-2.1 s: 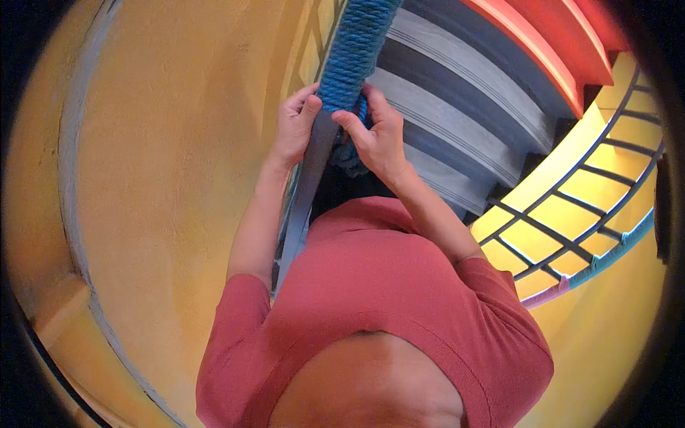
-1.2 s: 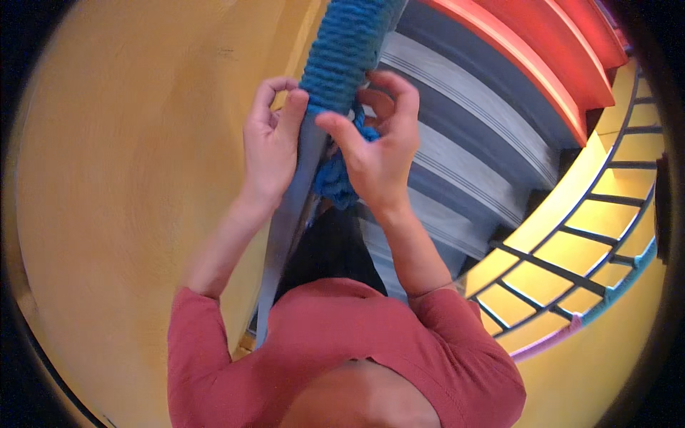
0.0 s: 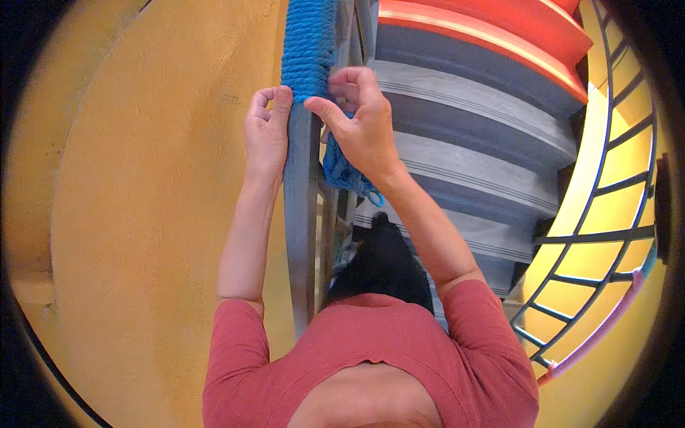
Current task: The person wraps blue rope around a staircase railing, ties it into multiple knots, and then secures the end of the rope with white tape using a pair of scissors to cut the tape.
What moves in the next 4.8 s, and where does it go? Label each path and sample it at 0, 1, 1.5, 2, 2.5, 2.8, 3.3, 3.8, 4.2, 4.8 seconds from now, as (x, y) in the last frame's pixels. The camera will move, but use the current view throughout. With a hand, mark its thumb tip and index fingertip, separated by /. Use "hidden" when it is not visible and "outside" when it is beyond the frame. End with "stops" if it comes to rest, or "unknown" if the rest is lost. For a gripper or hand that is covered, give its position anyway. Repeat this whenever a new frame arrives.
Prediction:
blue rope: (342, 169) (326, 139) (401, 181) (401, 215) (420, 189) (444, 169) (146, 86) (213, 125) (306, 118) (353, 155)
left hand: (285, 85)/(288, 94) (277, 94)/(265, 105) (265, 97)/(286, 114) (330, 106)/(305, 100) (340, 129)/(294, 127) (509, 188)/(476, 173) (194, 33)/(194, 61) (235, 112)/(240, 130) (316, 121)/(314, 125) (324, 141)/(321, 148)
right hand: (312, 99)/(338, 81) (312, 124)/(321, 133) (348, 132)/(356, 149) (354, 137)/(358, 163) (370, 115)/(369, 133) (386, 110)/(378, 128) (345, 97)/(342, 115) (319, 114)/(313, 108) (325, 121)/(320, 111) (327, 127)/(351, 132)

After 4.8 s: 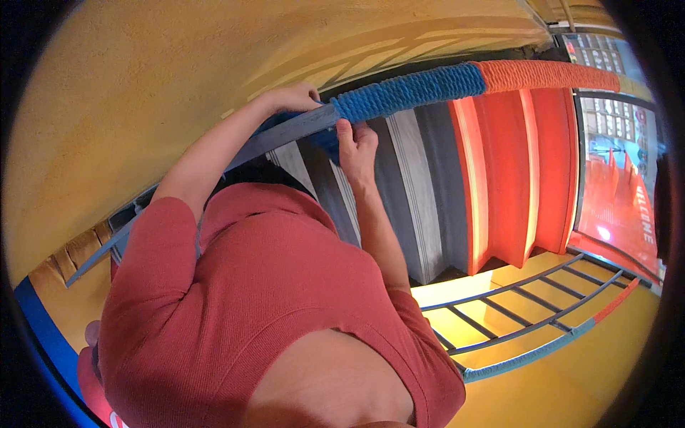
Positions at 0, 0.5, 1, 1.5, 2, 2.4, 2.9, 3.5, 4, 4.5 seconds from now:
blue rope: (326, 139) (344, 143) (388, 246) (390, 144) (350, 90) (339, 107) (330, 105) (408, 149) (306, 86) (323, 92)
left hand: (324, 110)/(317, 107) (343, 105)/(333, 101) (343, 103)/(334, 101) (349, 117)/(337, 92) (339, 92)/(333, 54) (331, 99)/(337, 79) (324, 99)/(340, 79) (326, 95)/(319, 48) (342, 102)/(325, 49) (334, 104)/(328, 99)
right hand: (339, 119)/(342, 131) (357, 162)/(360, 164) (393, 234)/(391, 236) (374, 137)/(389, 135) (317, 25)/(343, 32) (380, 121)/(369, 120) (305, 138)/(305, 140) (495, 180)/(491, 164) (332, 96)/(329, 78) (314, 131)/(329, 105)

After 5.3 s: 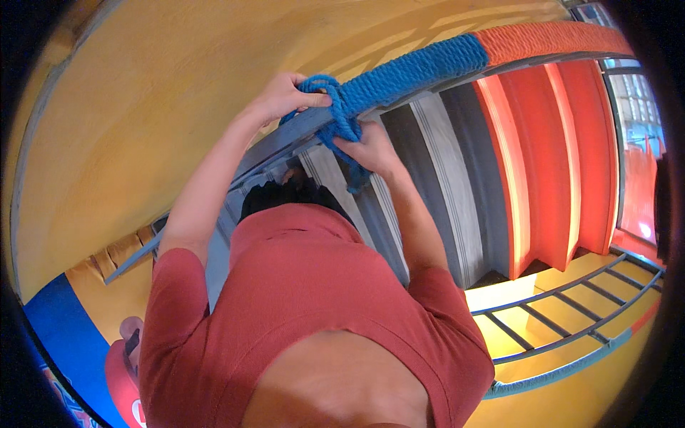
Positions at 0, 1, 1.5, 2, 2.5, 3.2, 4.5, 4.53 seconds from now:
blue rope: (338, 120) (382, 213) (382, 230) (395, 229) (384, 228) (397, 246) (366, 24) (346, 29)
left hand: (328, 102)/(325, 88) (335, 103)/(330, 98) (296, 46)/(304, 82) (307, 69)/(301, 50) (347, 111)/(341, 87) (360, 245)/(362, 239) (329, 81)/(320, 84) (329, 78)/(319, 82)
right hand: (337, 142)/(344, 135) (391, 231)/(394, 224) (385, 222)/(382, 229) (402, 236)/(405, 247) (386, 247)/(394, 247) (397, 247)/(396, 248) (317, 30)/outside (318, 31)/outside

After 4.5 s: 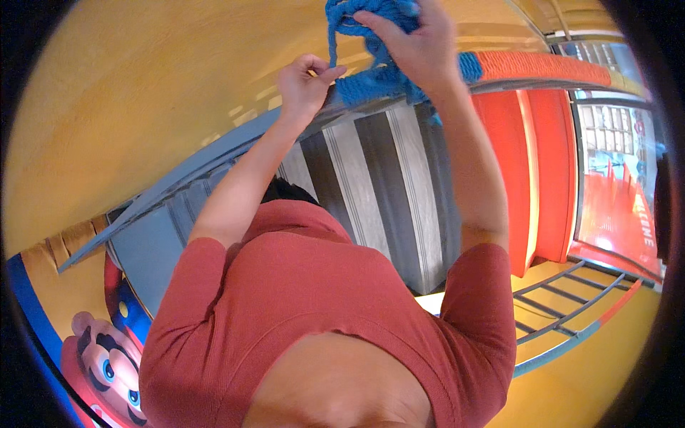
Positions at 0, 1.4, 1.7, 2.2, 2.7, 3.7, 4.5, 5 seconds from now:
blue rope: (380, 27) (376, 81) (369, 78) (370, 176) (361, 215) (369, 225) (300, 221) (303, 212)
left hand: (341, 69)/(332, 70) (354, 116)/(362, 97) (350, 113)/(362, 99) (355, 107)/(343, 70) (363, 101)/(348, 88) (372, 221)/(413, 201) (311, 207)/(323, 190) (320, 171)/(320, 159)
right hand: (371, 18)/outside (363, 117)/(352, 108) (367, 96)/(347, 76) (399, 184)/(386, 166) (372, 216)/(356, 205) (370, 241)/(386, 226) (360, 124)/(356, 128) (351, 119)/(345, 126)

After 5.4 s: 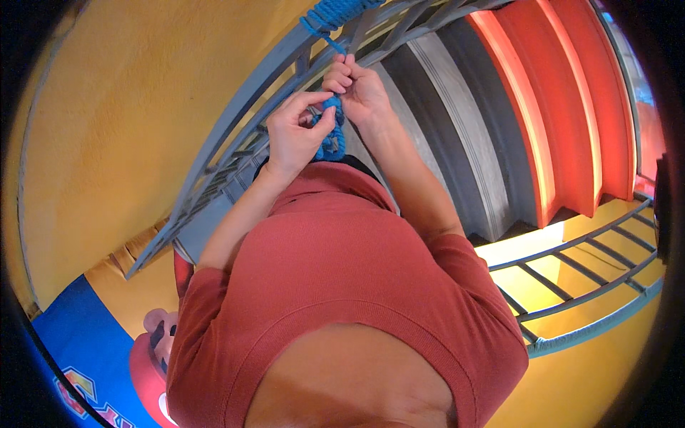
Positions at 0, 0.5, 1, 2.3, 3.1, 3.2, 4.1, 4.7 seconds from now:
blue rope: (331, 134) (324, 126) (329, 132) (324, 137) (318, 137) (314, 139) stops
left hand: (333, 111)/(328, 94) (324, 98)/(324, 93) (332, 106)/(332, 104) (333, 98)/(328, 90) (316, 101)/(317, 94) (316, 109)/(319, 102) (307, 112)/(311, 106) (310, 107)/(313, 107)
right hand: (351, 52)/(341, 57) (350, 50)/(340, 57) (343, 63)/(335, 69) (348, 60)/(335, 63) (349, 65)/(336, 72) (346, 66)/(332, 75) (326, 110)/(328, 109) (327, 102)/(316, 103)

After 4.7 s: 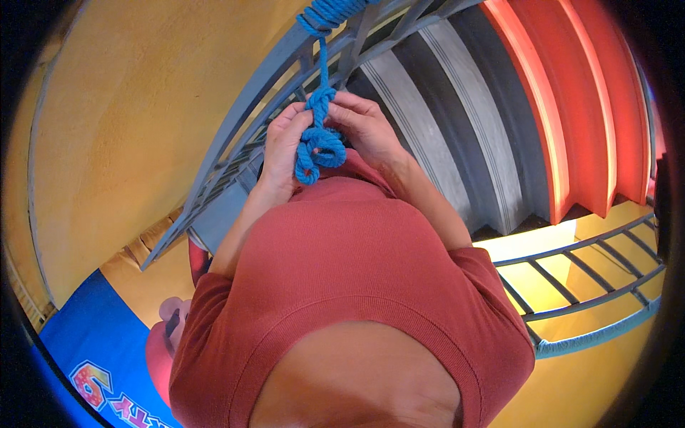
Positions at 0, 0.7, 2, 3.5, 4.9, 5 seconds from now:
blue rope: (319, 144) (317, 130) (424, 111) (260, 152) (417, 233) (433, 246)
left hand: (314, 109)/(317, 109) (303, 100)/(316, 105) (332, 106)/(340, 59) (178, 109)/(225, 94) (424, 256)/(439, 247) (434, 275)/(450, 268)
right hand: (331, 103)/(320, 103) (348, 88)/(349, 92) (455, 89)/(421, 104) (377, 85)/(368, 94) (535, 235)/(531, 210) (477, 179)/(461, 166)

